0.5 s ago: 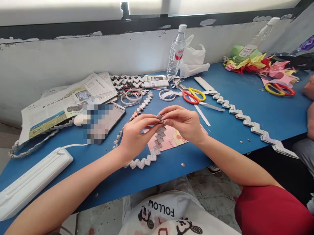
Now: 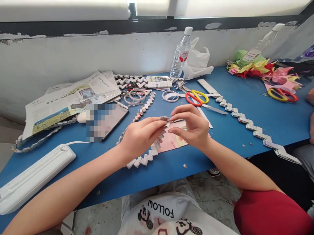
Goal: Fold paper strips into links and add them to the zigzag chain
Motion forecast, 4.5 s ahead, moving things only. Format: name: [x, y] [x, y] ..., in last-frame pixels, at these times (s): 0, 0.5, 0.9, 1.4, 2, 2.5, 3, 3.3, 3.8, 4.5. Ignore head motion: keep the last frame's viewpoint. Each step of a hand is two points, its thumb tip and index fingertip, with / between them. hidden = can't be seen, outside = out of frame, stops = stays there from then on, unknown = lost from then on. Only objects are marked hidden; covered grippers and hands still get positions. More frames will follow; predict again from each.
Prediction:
newspaper zigzag chain: [140, 161] [137, 163] [138, 161] [139, 160] [137, 162] [134, 168] [130, 172] stops
red and yellow scissors: [193, 96] [193, 96] [193, 96] [193, 96] [193, 96] [193, 96] [191, 96] [191, 98] [190, 100] [200, 85]
left hand: [164, 129]/[169, 126] [161, 133]/[170, 125] [159, 132]/[177, 121] [159, 130]/[174, 125] [163, 126]/[165, 126] [158, 123]/[158, 123] [155, 131]/[157, 128] [155, 131]/[157, 127] [156, 131]/[157, 128] [157, 131]/[158, 132]
right hand: [167, 131]/[168, 124] [166, 128]/[167, 124] [167, 127]/[167, 123] [170, 129]/[169, 127] [167, 127]/[165, 126] [176, 101]/[178, 105] [192, 102]/[197, 101] [191, 101]/[198, 105] [190, 103]/[197, 105] [203, 86]/[206, 91]

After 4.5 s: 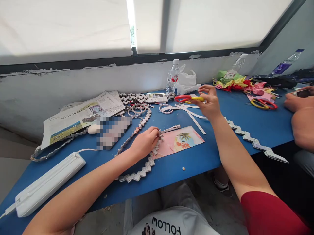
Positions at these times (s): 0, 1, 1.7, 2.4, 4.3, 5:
red and yellow scissors: [189, 99] [194, 102] [199, 110] [181, 116] [189, 106] [189, 106]
left hand: [157, 137]/[159, 138] [158, 139]/[160, 139] [159, 140]/[160, 139] [158, 139]/[160, 141] [153, 126]/[153, 126] [155, 126]/[151, 127]
right hand: [191, 100]/[195, 103] [222, 80]/[205, 92] [234, 98]/[213, 104] [194, 112]/[184, 114] [192, 104]/[196, 102] [157, 126]/[157, 127]

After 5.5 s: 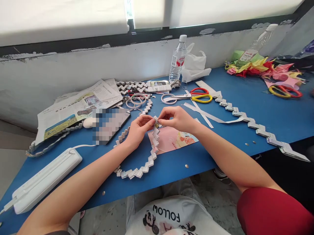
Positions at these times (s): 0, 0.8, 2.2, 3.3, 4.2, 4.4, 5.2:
right hand: [160, 122]/[160, 124] [158, 124]/[159, 125] [157, 120]/[160, 121] [158, 125]/[162, 125] [153, 127]/[158, 127] [150, 126]/[157, 126] [150, 122]/[156, 126]

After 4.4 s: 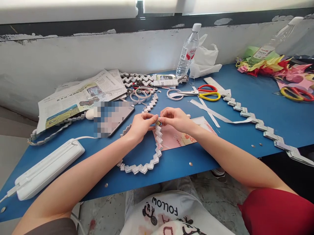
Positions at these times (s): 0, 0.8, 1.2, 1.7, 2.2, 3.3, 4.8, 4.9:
newspaper zigzag chain: [135, 169] [135, 168] [135, 167] [135, 166] [136, 166] [134, 162] [130, 165] [130, 165]
left hand: [164, 115]/[158, 119] [161, 114]/[158, 119] [160, 111]/[157, 115] [161, 113]/[159, 113] [161, 110]/[158, 109] [165, 116]/[162, 102] [154, 119]/[158, 120] [154, 120]/[158, 120]
right hand: [156, 120]/[162, 121] [156, 117]/[161, 121] [157, 115]/[161, 117] [159, 115]/[161, 116] [159, 112]/[162, 113] [167, 112]/[166, 112] [165, 118]/[167, 124] [165, 119]/[167, 124]

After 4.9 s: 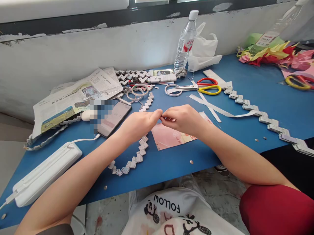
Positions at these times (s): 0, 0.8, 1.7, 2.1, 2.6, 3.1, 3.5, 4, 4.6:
newspaper zigzag chain: [129, 166] [127, 168] [127, 177] [128, 177] [132, 179] [133, 180] [134, 179] [129, 184] [127, 181]
left hand: [152, 119]/[155, 118] [158, 117]/[163, 114] [157, 126]/[161, 125] [159, 126]/[161, 127] [159, 106]/[160, 113] [157, 107]/[162, 120] [158, 104]/[163, 116] [169, 114]/[164, 124] [170, 126]/[161, 133]
right hand: [163, 117]/[166, 122] [166, 116]/[163, 119] [163, 122]/[163, 125] [164, 122]/[162, 126] [158, 116]/[158, 112] [159, 115]/[160, 116] [160, 111]/[159, 110] [165, 116]/[160, 116] [162, 123]/[164, 123]

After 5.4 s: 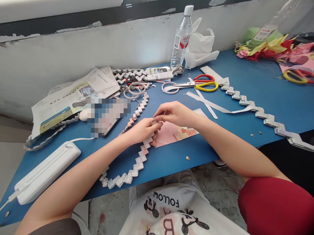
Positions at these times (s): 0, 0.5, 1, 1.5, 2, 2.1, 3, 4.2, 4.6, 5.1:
newspaper zigzag chain: [125, 178] [125, 179] [124, 179] [124, 180] [124, 180] [124, 180] [130, 151] [128, 154] [127, 155] [124, 158]
left hand: [165, 125]/[158, 132] [164, 129]/[158, 132] [164, 128]/[157, 135] [164, 129]/[157, 140] [163, 131]/[160, 135] [163, 131]/[159, 134] [152, 130]/[143, 127] [155, 109]/[162, 109] [156, 111]/[157, 111] [159, 113]/[153, 107]
right hand: [156, 118]/[156, 120] [158, 123]/[158, 122] [157, 123]/[159, 124] [157, 124]/[159, 123] [158, 121]/[155, 120] [159, 128]/[157, 125] [162, 103]/[166, 101] [161, 107]/[165, 106] [153, 115]/[157, 109] [158, 108]/[154, 104]

